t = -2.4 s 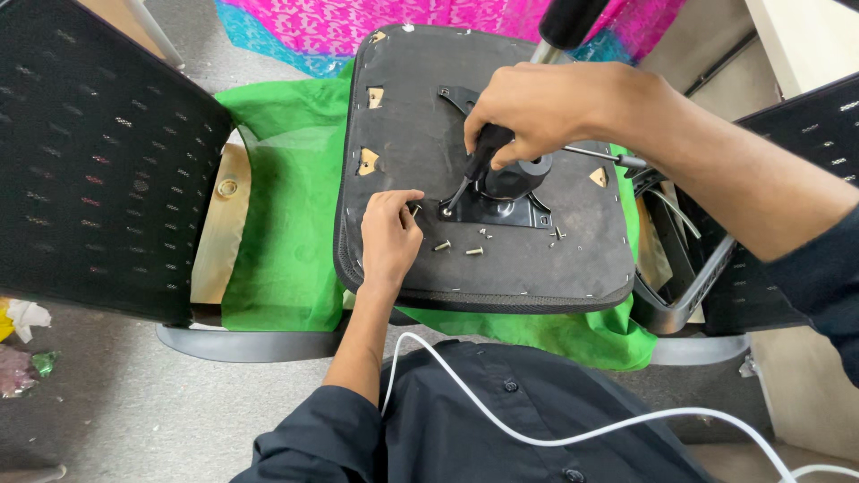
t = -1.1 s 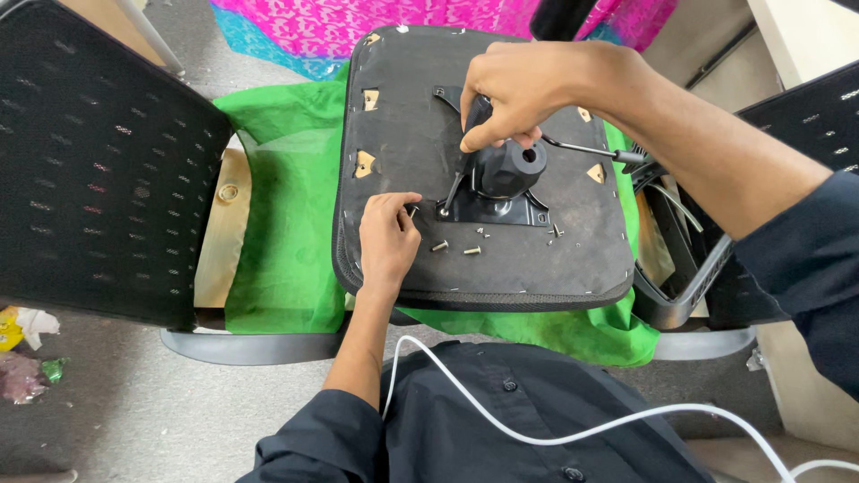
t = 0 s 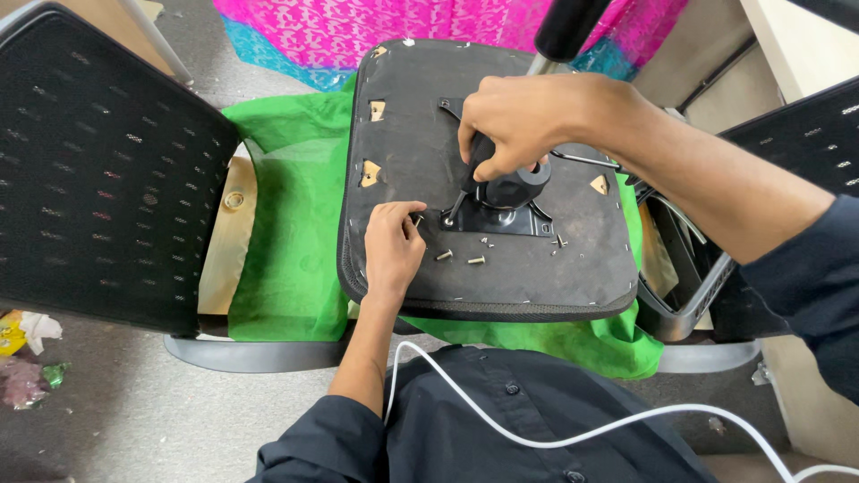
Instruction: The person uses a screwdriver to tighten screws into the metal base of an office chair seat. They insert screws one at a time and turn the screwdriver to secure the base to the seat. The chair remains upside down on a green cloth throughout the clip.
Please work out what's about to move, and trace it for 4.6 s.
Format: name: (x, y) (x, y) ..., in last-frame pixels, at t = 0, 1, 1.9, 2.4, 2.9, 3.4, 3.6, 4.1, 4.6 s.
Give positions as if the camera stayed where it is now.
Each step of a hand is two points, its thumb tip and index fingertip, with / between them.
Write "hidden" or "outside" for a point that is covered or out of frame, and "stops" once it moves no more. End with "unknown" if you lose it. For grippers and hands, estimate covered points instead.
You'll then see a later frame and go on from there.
black-handled screwdriver: (474, 172) (509, 160) (590, 210) (602, 207) (620, 201) (596, 195) stops
small silver screw: (419, 220) (430, 223) (526, 237) (549, 236) (557, 226) (553, 218) stops
left hand: (406, 218)/(420, 207) (429, 208)/(427, 194) (520, 251)/(517, 229) (554, 242)/(547, 230) (544, 252)/(544, 247) stops
right hand: (482, 175)/(475, 156) (550, 158)/(542, 161) (560, 239)/(573, 231) (558, 232)/(581, 228) (563, 219)/(588, 220) (550, 221)/(575, 222) (549, 224)/(577, 225) (560, 218)/(579, 227) (557, 220)/(578, 224)

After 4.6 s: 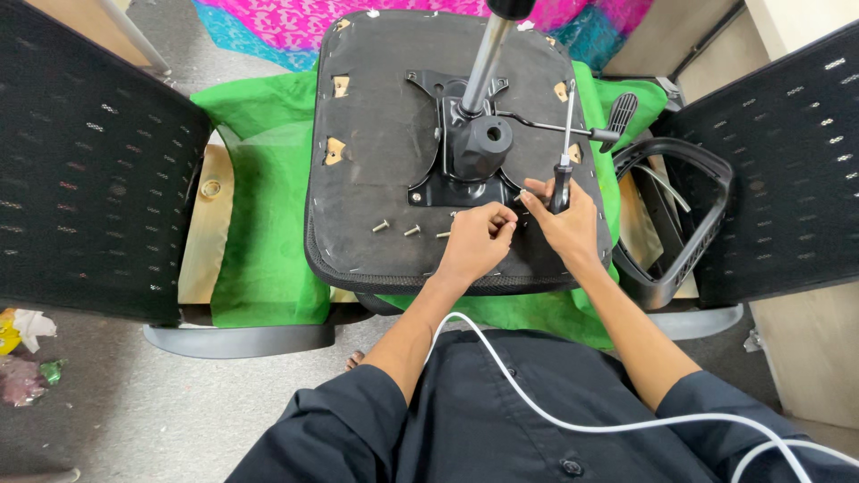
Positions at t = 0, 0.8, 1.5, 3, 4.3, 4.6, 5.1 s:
black-handled screwdriver: (564, 166) (561, 162) (580, 158) stops
left hand: (512, 225)/(512, 219) (515, 221)/(509, 201) (520, 193)/(516, 192) stops
right hand: (525, 194)/(547, 197) (519, 194)/(545, 198) (545, 178)/(557, 191) stops

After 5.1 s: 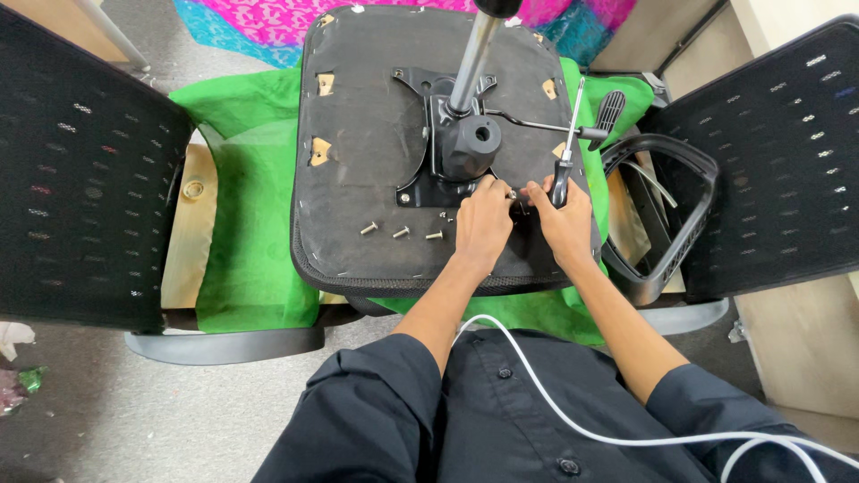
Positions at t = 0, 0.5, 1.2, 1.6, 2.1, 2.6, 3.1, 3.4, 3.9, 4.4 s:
black-handled screwdriver: (565, 161) (558, 160) (593, 174) (582, 160) (570, 154) (562, 153) (564, 156) (562, 155) (564, 157) (569, 151)
left hand: (509, 199)/(506, 196) (511, 199)/(504, 196) (513, 205)/(507, 193) (513, 205)/(507, 198) (512, 204)/(505, 198) (534, 197)/(524, 173) (539, 184)/(532, 178) (548, 187)/(538, 163) (567, 174)/(560, 148) (562, 176)/(559, 149)
right hand: (530, 186)/(543, 193) (525, 212)/(540, 182) (619, 169)/(636, 146) (603, 138)/(618, 129) (589, 130)/(605, 114) (562, 119)/(613, 126) (562, 157)/(584, 108) (561, 154)/(594, 130) (555, 154)/(592, 125) (564, 161)/(584, 127)

